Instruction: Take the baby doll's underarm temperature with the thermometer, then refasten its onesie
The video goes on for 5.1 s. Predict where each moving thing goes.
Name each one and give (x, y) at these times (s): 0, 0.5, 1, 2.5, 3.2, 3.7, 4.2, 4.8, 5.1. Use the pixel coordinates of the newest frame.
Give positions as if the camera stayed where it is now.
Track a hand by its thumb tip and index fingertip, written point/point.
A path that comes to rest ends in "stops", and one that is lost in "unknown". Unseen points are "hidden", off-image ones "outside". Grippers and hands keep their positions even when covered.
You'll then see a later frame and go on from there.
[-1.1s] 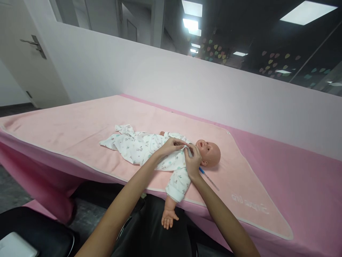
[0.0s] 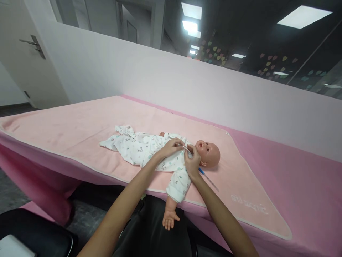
left hand: (185, 147)/(186, 147) (184, 147)/(185, 148) (183, 147)/(185, 148) (180, 148)/(180, 146) (172, 145)/(175, 143) (169, 149)/(175, 146) (172, 150)/(174, 147) (172, 150)/(172, 147) (171, 150)/(171, 145)
right hand: (187, 150)/(187, 146) (188, 149)/(186, 146) (188, 149)/(186, 146) (188, 151)/(183, 149) (176, 150)/(172, 148) stops

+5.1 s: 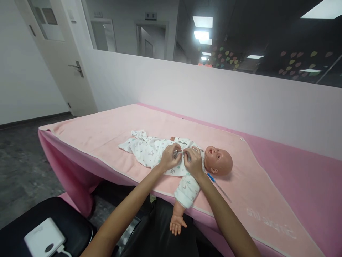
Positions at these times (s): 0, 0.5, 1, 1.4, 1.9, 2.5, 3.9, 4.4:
left hand: (180, 154)/(180, 149) (181, 154)/(184, 156) (184, 154)/(186, 153) (173, 156)/(174, 154) (162, 151)/(168, 150) (170, 156)/(173, 153) (170, 158)/(172, 154) (167, 158)/(169, 159)
right hand: (186, 154)/(183, 153) (187, 154)/(183, 153) (187, 154)/(183, 153) (188, 155)/(184, 156) (171, 155)/(171, 154) (173, 155)/(172, 156) stops

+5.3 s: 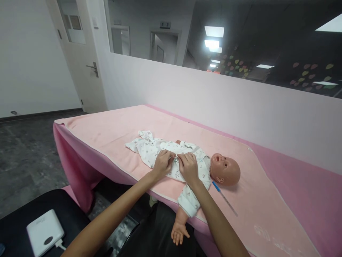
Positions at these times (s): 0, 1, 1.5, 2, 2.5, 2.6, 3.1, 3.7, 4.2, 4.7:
glass thermometer with blue end: (224, 198) (224, 198) (224, 195) (239, 203) (234, 200) (233, 199) (269, 196) (307, 192) (251, 207) (228, 180)
left hand: (172, 158)/(174, 159) (174, 158)/(174, 157) (170, 153)/(169, 153) (165, 151)/(165, 150) (164, 152)/(165, 152) (164, 152)/(165, 152) (164, 151)/(165, 152) (155, 168)/(157, 165) (174, 154)/(175, 152) (173, 157)/(174, 156)
right hand: (181, 158)/(177, 158) (183, 156)/(180, 157) (228, 201)/(233, 195) (248, 205)/(246, 203) (229, 192)/(227, 203) (224, 192)/(222, 204) (299, 185)/(245, 177) (222, 188)/(221, 177) (239, 195)/(227, 191) (227, 161)/(218, 180)

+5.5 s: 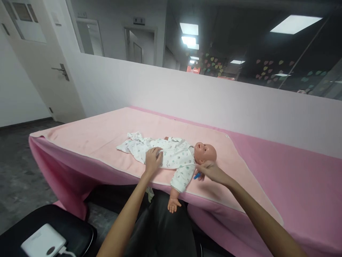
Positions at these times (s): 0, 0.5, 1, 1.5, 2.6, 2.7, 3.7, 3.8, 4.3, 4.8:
glass thermometer with blue end: (204, 171) (224, 150) (205, 168) (202, 177) stops
left hand: (160, 153)/(162, 151) (160, 153)/(162, 151) (160, 153)/(162, 151) (160, 152)/(162, 148) (184, 150)/(185, 150) (184, 150)/(185, 150) (182, 150)/(184, 150) stops
right hand: (198, 159)/(197, 176) (207, 148)/(201, 161) (202, 164)/(201, 169) (212, 171)/(206, 159) (187, 152)/(185, 146) (188, 152)/(185, 146) (186, 154)/(182, 148) (186, 154)/(182, 147) (188, 149)/(186, 145) (187, 148)/(185, 147)

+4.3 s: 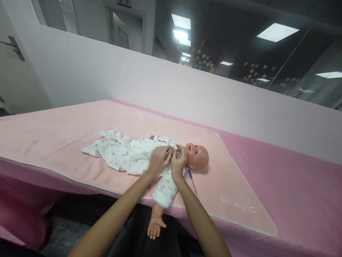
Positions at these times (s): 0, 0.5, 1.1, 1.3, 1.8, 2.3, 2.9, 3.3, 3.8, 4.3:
right hand: (177, 151)/(176, 146) (176, 150)/(174, 148) (177, 150)/(175, 148) (178, 151)/(175, 149) (178, 151)/(175, 148) (179, 151)/(175, 149) (178, 152)/(174, 149) (177, 153)/(173, 153) stops

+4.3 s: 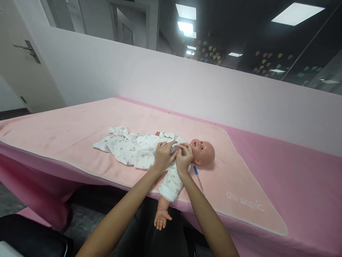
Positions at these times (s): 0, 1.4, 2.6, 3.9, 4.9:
left hand: (177, 150)/(177, 143) (166, 147)/(167, 148) (166, 149)/(167, 146) (155, 152)/(156, 149) (153, 151)/(153, 151)
right hand: (182, 150)/(176, 148) (171, 151)/(168, 148) (171, 149)/(168, 150) (174, 149)/(170, 149) (174, 148)/(170, 148)

